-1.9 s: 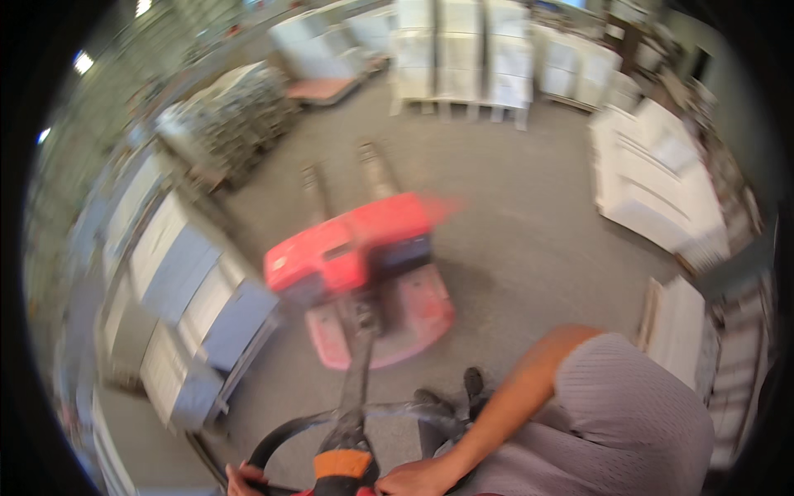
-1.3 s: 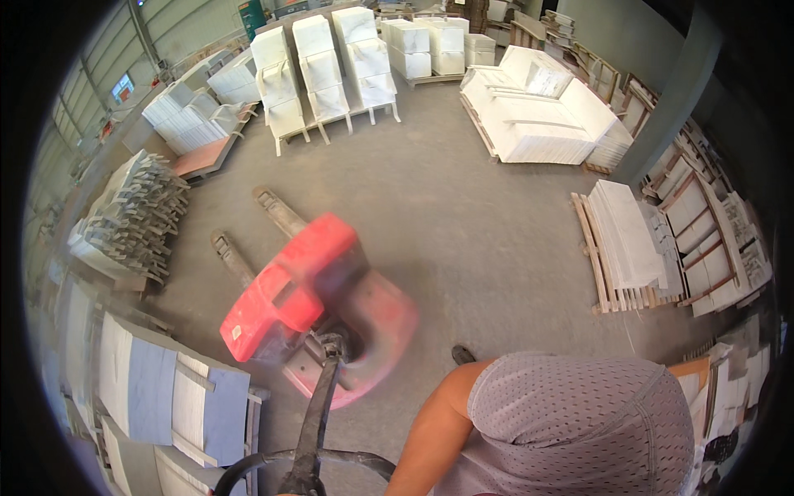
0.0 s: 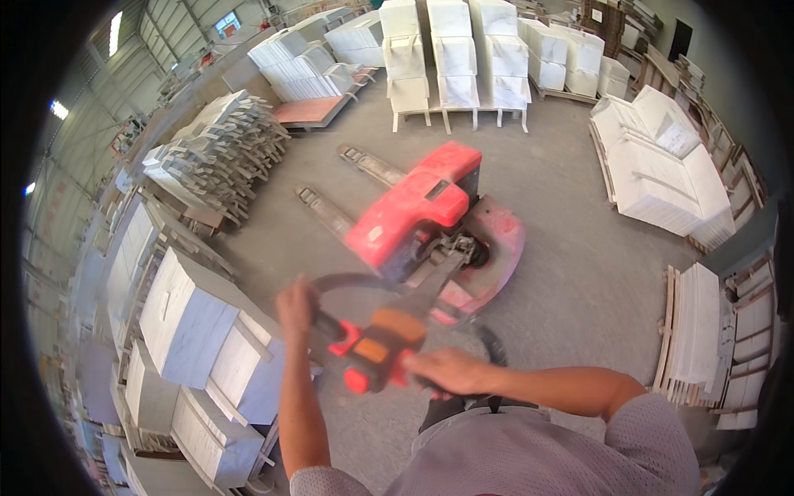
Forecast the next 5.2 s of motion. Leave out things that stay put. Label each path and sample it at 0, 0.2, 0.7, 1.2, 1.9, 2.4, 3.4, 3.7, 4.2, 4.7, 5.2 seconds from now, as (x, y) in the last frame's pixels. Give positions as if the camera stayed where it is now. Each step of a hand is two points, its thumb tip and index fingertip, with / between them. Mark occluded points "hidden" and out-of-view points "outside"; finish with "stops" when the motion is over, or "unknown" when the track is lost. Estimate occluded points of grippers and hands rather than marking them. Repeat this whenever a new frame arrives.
red electric pallet jack: (432, 221) (450, 182) (511, 108) (528, 69) (523, 62) (548, 64) (524, 50) (524, 45) (512, 36) (474, 27) (430, 25)
left hand: (298, 278)/(314, 300) (368, 237)/(374, 257) (481, 145)/(474, 168) (490, 85)/(481, 102) (481, 84)/(481, 97) (543, 93)/(550, 110) (509, 66)/(522, 82) (518, 60)/(530, 75) (515, 53)/(525, 67) (494, 45)/(497, 51) (463, 30)/(465, 34)
right hand: (408, 361)/(423, 386) (485, 300)/(495, 299) (573, 165)/(572, 170) (564, 86)/(565, 98) (567, 78)/(572, 93) (599, 90)/(602, 105) (571, 59)/(579, 76) (571, 55)/(575, 70) (553, 48)/(555, 62) (514, 34)/(515, 39) (466, 21)/(467, 26)

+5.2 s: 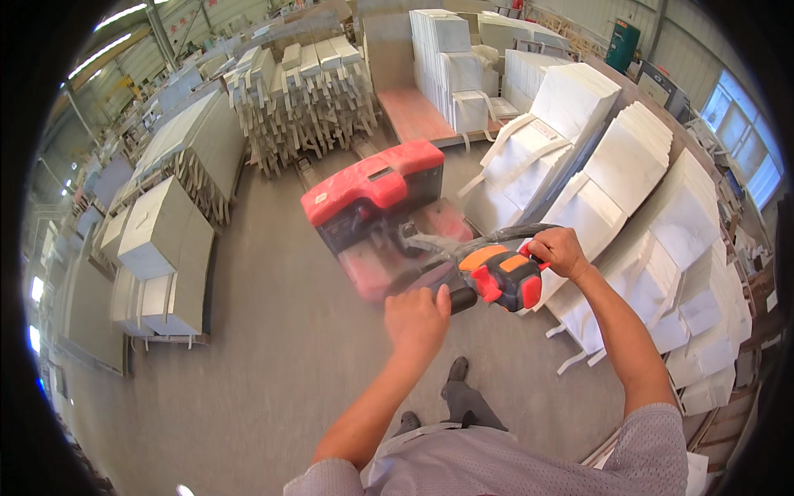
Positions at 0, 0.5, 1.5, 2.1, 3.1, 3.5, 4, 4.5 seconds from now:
red electric pallet jack: (382, 205) (452, 113) (359, 79) (357, 63) (324, 53) (353, 53) (359, 55) (353, 54)
pallet of long stone strips: (301, 99) (301, 99) (301, 99) (301, 99) (301, 99) (301, 99) (301, 99) (353, 25)
left hand: (441, 288)/(428, 304) (464, 166)/(461, 180) (387, 109)/(384, 118) (311, 102)/(312, 114) (285, 84)/(284, 94) (295, 77)/(294, 90) stops
right hand: (529, 243)/(531, 252) (518, 133)/(525, 146) (429, 86)/(437, 94) (360, 83)/(373, 92) (325, 70)/(323, 73) (340, 64)/(340, 68) (343, 63)/(343, 67) (336, 64)/(336, 68)

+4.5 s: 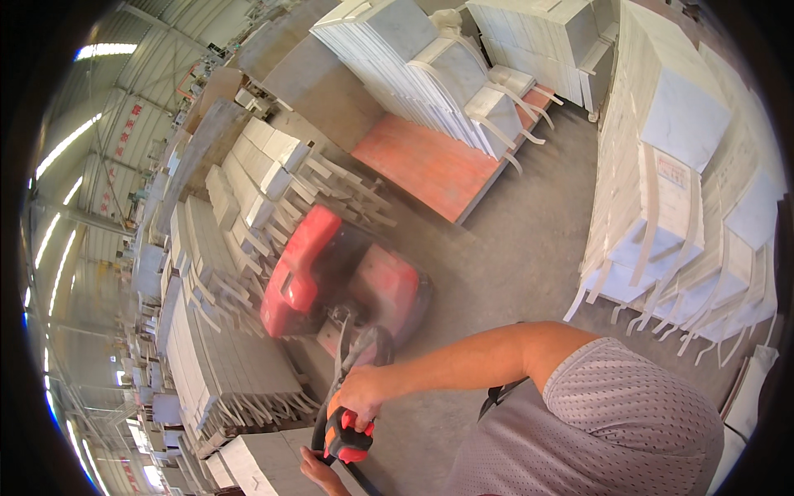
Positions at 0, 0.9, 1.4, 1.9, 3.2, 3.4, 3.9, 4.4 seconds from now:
red electric pallet jack: (320, 283) (326, 270) (322, 276) (306, 302) (361, 287) (355, 275) (316, 294) (269, 378)
pallet of long stone strips: (252, 213) (260, 199) (257, 207) (243, 235) (283, 215) (285, 204) (249, 228) (217, 346)
left hand: (299, 448)/(321, 455) (302, 440)/(325, 449) (306, 444)/(329, 452) (305, 441)/(323, 451) (345, 466)/(343, 470) (343, 466)/(340, 466) (319, 458)/(324, 464) (308, 462)/(317, 472)
right hand: (365, 434)/(363, 415) (371, 420)/(367, 403) (378, 420)/(358, 412) (381, 423)/(372, 409) (438, 454)/(415, 441) (431, 448)/(410, 433) (382, 446)/(377, 431) (360, 468)/(359, 446)

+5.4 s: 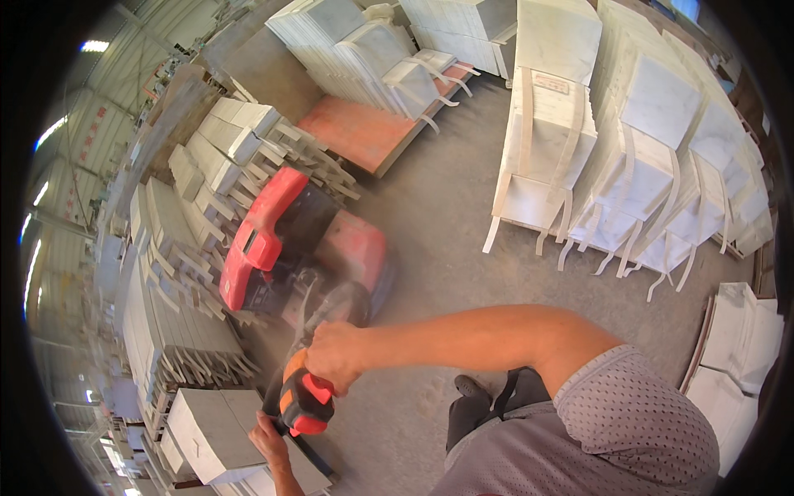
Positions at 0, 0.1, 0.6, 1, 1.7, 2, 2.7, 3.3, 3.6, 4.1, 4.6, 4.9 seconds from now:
red electric pallet jack: (288, 250) (282, 249) (229, 311) (273, 369) (333, 313) (359, 316) (399, 281) (348, 387) outside outside outside outside
pallet of long stone strips: (217, 192) (213, 193) (173, 267) (200, 321) (228, 236) (255, 234) (327, 181) (246, 323) outside outside outside outside
left hand: (257, 410)/(274, 422) (252, 409)/(269, 421) (225, 420)/(239, 431) (261, 479)/(276, 485) outside outside outside outside outside outside outside outside
right hand: (345, 384)/(341, 372) (337, 387)/(335, 374) (281, 430)/(278, 407) outside/(330, 480) outside outside outside outside outside outside outside outside

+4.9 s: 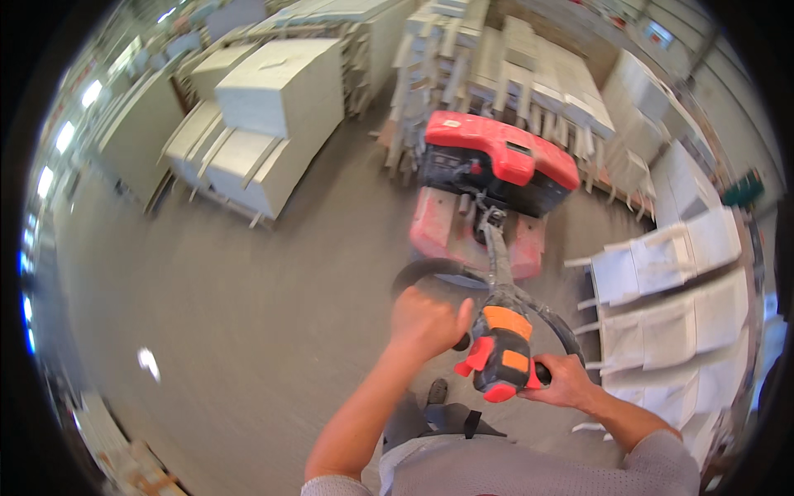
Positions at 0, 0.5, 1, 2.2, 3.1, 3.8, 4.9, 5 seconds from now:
red electric pallet jack: (496, 174) (512, 146) (507, 149) (411, 155) (419, 141) (439, 145) (444, 99) (444, 98)
pallet of long stone strips: (502, 77) (519, 59) (511, 49) (401, 54) (408, 45) (418, 41) (439, 21) (439, 20)
left hand: (475, 288)/(446, 308) (472, 290)/(449, 308) (464, 294)/(440, 311) (423, 308)/(395, 330) (419, 318)/(387, 333) (435, 314)/(397, 332) (414, 233)/(380, 240) (414, 228)/(380, 234)
right hand: (530, 381)/(542, 353) (532, 374)/(546, 350) (526, 380)/(541, 356) (499, 411)/(517, 388) (495, 414)/(512, 388) (514, 430)/(530, 413) (488, 378)/(510, 349) (488, 374)/(511, 346)

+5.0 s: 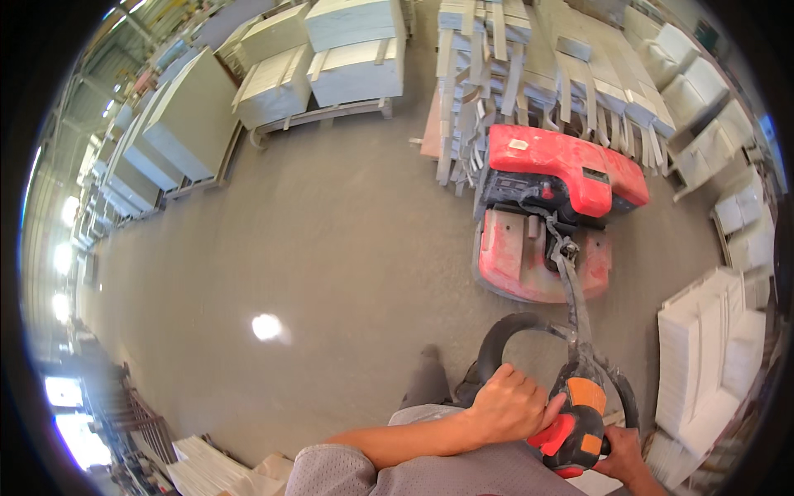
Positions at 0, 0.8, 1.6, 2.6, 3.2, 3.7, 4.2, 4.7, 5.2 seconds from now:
red electric pallet jack: (562, 192) (608, 131) (576, 117) (582, 177) (595, 230) (596, 259) (539, 362) (533, 379) (602, 377)
pallet of long stone strips: (552, 72) (591, 37) (550, 22) (567, 48) (600, 85) (615, 115) (565, 247) (599, 266) (695, 277)
left hand: (555, 399)/(529, 405) (582, 294)/(560, 296) (564, 272)/(531, 263) (472, 338)/(446, 335) (483, 350)/(459, 353) (495, 364)/(470, 365) (496, 418)/(473, 411) (465, 419)/(443, 412) (441, 416)/(421, 417)
right hand: (579, 459)/(596, 440) (620, 414)/(633, 380) (574, 420)/(600, 381) (482, 449)/(511, 438) (489, 437)/(517, 429) (499, 443)/(522, 431) (490, 480)/(512, 473) (464, 488)/(493, 479) outside/(490, 486)

